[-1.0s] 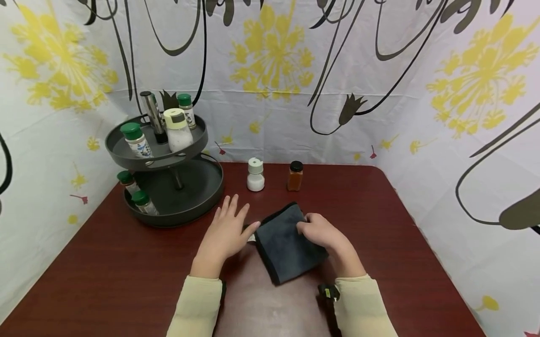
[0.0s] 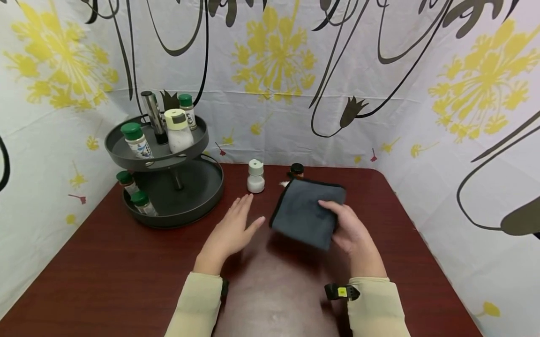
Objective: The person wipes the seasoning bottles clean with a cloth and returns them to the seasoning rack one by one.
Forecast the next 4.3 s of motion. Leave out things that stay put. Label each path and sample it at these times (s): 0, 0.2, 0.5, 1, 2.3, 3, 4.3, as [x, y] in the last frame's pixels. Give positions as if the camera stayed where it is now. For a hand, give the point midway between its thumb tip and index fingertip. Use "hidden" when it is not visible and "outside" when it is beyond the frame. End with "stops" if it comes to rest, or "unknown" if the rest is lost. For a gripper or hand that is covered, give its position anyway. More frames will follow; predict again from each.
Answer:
dark gray cleaning cloth: [307, 213] [324, 197] [336, 193] [349, 194] [347, 195] [333, 194] [283, 196]
brown spice jar with black lid: [296, 173] [296, 173] [296, 173] [296, 173] [303, 176] [288, 184] [263, 209]
left hand: [263, 208] [272, 204] [289, 197] [296, 180] [310, 173] [298, 177] [276, 201]
right hand: [322, 198] [341, 186] [357, 182] [371, 188] [365, 189] [349, 185] [284, 200]

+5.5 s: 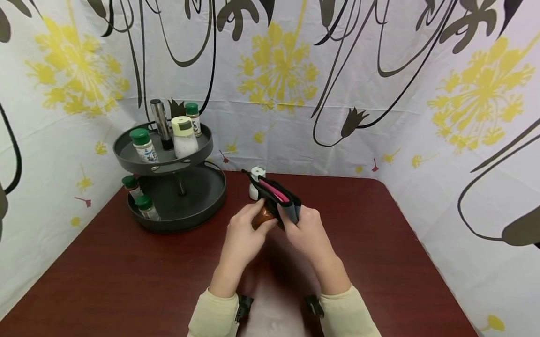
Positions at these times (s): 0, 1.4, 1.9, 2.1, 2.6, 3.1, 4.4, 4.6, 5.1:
dark gray cleaning cloth: [281, 199] [272, 205] [281, 202] [275, 205] [276, 202] [288, 204] [286, 215] [288, 218] [295, 198]
left hand: [274, 208] [276, 219] [279, 212] [278, 215] [278, 217] [278, 202] stops
right hand: [282, 207] [280, 207] [282, 208] [283, 209] [276, 204] [287, 204] [288, 208] [291, 206] [297, 197]

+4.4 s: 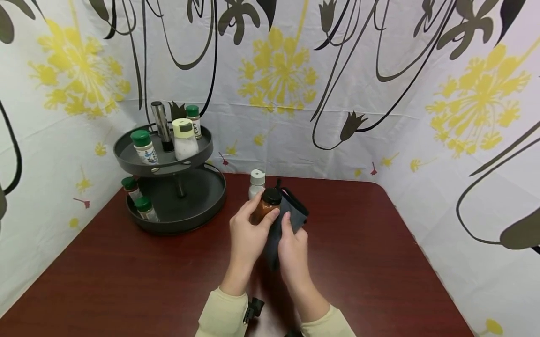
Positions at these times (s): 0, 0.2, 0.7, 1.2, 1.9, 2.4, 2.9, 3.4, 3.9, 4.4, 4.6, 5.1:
dark gray cleaning cloth: [286, 217] [288, 220] [294, 200] [292, 213] [300, 200] [284, 215] [281, 232] [292, 225] [301, 199] [293, 225] [291, 222] [294, 196]
brown spice jar with black lid: [267, 207] [268, 208] [270, 208] [271, 201] [275, 202] [258, 201] [263, 201] [273, 205] [276, 206] [275, 205] [276, 205] [271, 208]
left hand: [276, 199] [278, 201] [279, 202] [279, 197] [283, 197] [261, 188] [275, 195] [282, 200] [283, 203] [280, 199] [282, 200] [277, 201]
right hand: [288, 210] [291, 208] [297, 199] [292, 211] [301, 201] [287, 212] [288, 214] [300, 206] [305, 201] [293, 214] [296, 207] [300, 199]

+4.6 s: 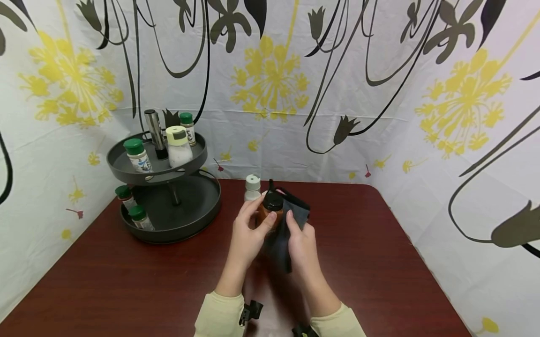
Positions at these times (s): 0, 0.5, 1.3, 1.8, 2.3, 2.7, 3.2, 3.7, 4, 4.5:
dark gray cleaning cloth: [286, 226] [288, 200] [290, 197] [288, 204] [278, 235] [290, 198] [274, 244] [289, 205] [287, 200] [278, 224]
brown spice jar with black lid: [270, 209] [265, 213] [269, 216] [266, 210] [263, 209] [268, 209] [265, 207] [269, 210] [266, 210] [257, 205]
left hand: [276, 203] [272, 205] [275, 209] [270, 202] [267, 199] [274, 202] [268, 198] [274, 203] [272, 202] [258, 197]
right hand: [290, 211] [293, 202] [296, 195] [291, 205] [284, 226] [296, 196] [282, 224] [292, 197] [291, 200] [279, 221]

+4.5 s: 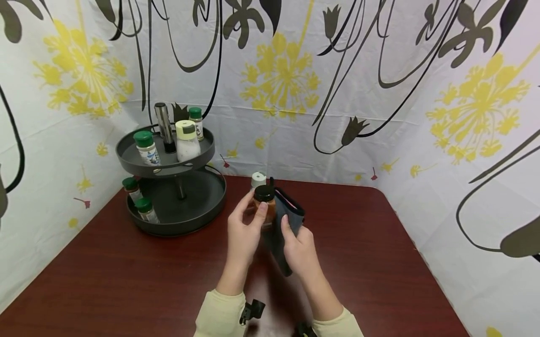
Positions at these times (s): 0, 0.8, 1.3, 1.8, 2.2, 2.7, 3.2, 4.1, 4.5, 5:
dark gray cleaning cloth: [284, 224] [301, 208] [291, 215] [290, 222] [293, 204] [282, 231] [292, 205] [290, 205] [285, 216] [288, 205]
brown spice jar with black lid: [264, 203] [270, 212] [270, 211] [273, 210] [273, 211] [267, 207] [272, 212] [269, 210] [263, 207] [267, 211]
left hand: [266, 196] [277, 205] [280, 206] [282, 205] [283, 205] [275, 202] [280, 206] [278, 204] [272, 202] [277, 205]
right hand: [286, 220] [311, 200] [292, 213] [294, 207] [299, 203] [285, 217] [296, 202] [292, 204] [282, 215] [288, 207]

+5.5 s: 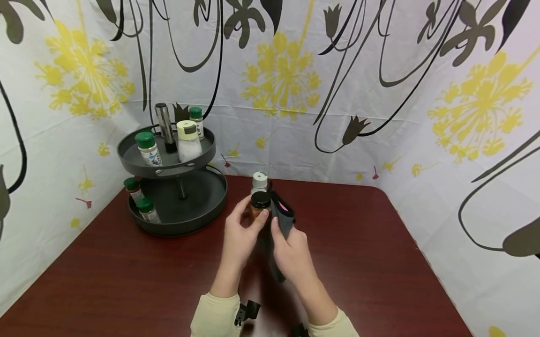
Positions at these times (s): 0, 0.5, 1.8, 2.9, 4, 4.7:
dark gray cleaning cloth: [281, 226] [289, 206] [281, 230] [285, 226] [294, 209] [288, 228]
brown spice jar with black lid: [260, 208] [267, 211] [264, 205] [267, 206] [271, 212] [272, 210]
left hand: [268, 203] [276, 205] [273, 200] [275, 202] [281, 207] [281, 206]
right hand: [276, 221] [290, 203] [282, 217] [285, 208] [295, 206] [290, 209]

